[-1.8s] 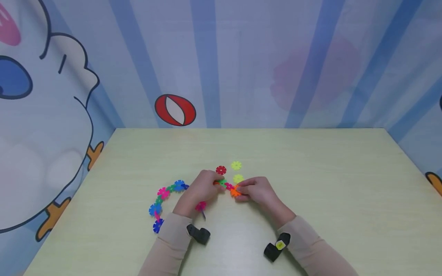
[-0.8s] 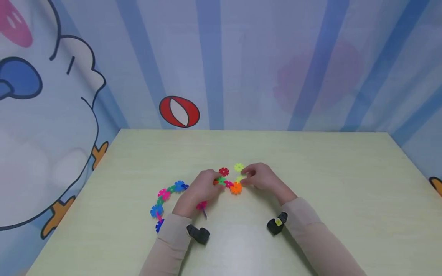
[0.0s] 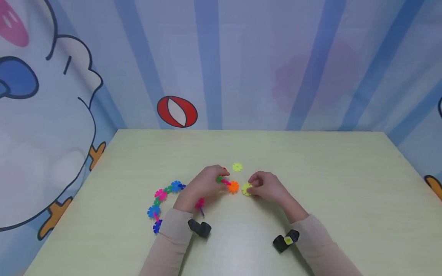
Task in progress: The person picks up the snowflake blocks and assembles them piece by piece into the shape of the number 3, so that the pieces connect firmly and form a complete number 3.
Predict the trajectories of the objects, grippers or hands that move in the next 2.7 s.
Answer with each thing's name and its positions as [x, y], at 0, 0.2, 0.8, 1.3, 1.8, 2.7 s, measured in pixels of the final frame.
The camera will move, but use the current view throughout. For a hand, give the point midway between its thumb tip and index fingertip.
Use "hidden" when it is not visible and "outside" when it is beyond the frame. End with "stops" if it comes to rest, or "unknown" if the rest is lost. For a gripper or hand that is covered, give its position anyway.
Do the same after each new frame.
multicolored snowflake block chain: [177, 186] [178, 186] [186, 188] [189, 188] [190, 188] [180, 190]
yellow snowflake block: [247, 189] [244, 191] [238, 192] [238, 190] [236, 189] [230, 188]
right hand: [245, 183] [243, 185] [239, 189] [238, 188] [236, 188] [237, 165]

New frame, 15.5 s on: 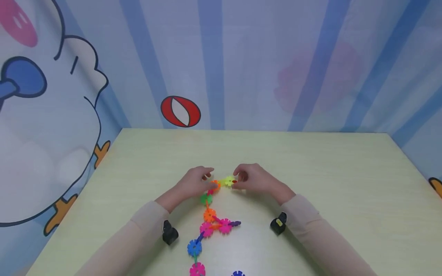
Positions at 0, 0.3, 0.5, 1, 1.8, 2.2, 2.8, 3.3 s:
multicolored snowflake block chain: [210, 223] [209, 223] [209, 223] [213, 220] [234, 197] [240, 195] stops
yellow snowflake block: [222, 182] [222, 182] [222, 181] [231, 182] [264, 200] [282, 210] [282, 214] [283, 216]
yellow snowflake block: [230, 181] [229, 181] [230, 180] [238, 180] [281, 201] [285, 219] [283, 223] [284, 226]
red snowflake block: [235, 181] [239, 187] [239, 188] [254, 196] [281, 210] [280, 227] [278, 231] [278, 233]
left hand: [216, 175] [202, 193] [198, 218] [200, 234] [214, 185] [225, 174] [205, 177] [203, 193]
right hand: [232, 179] [225, 175] [221, 177] [229, 180] [265, 184] [274, 196] [261, 184] [255, 192]

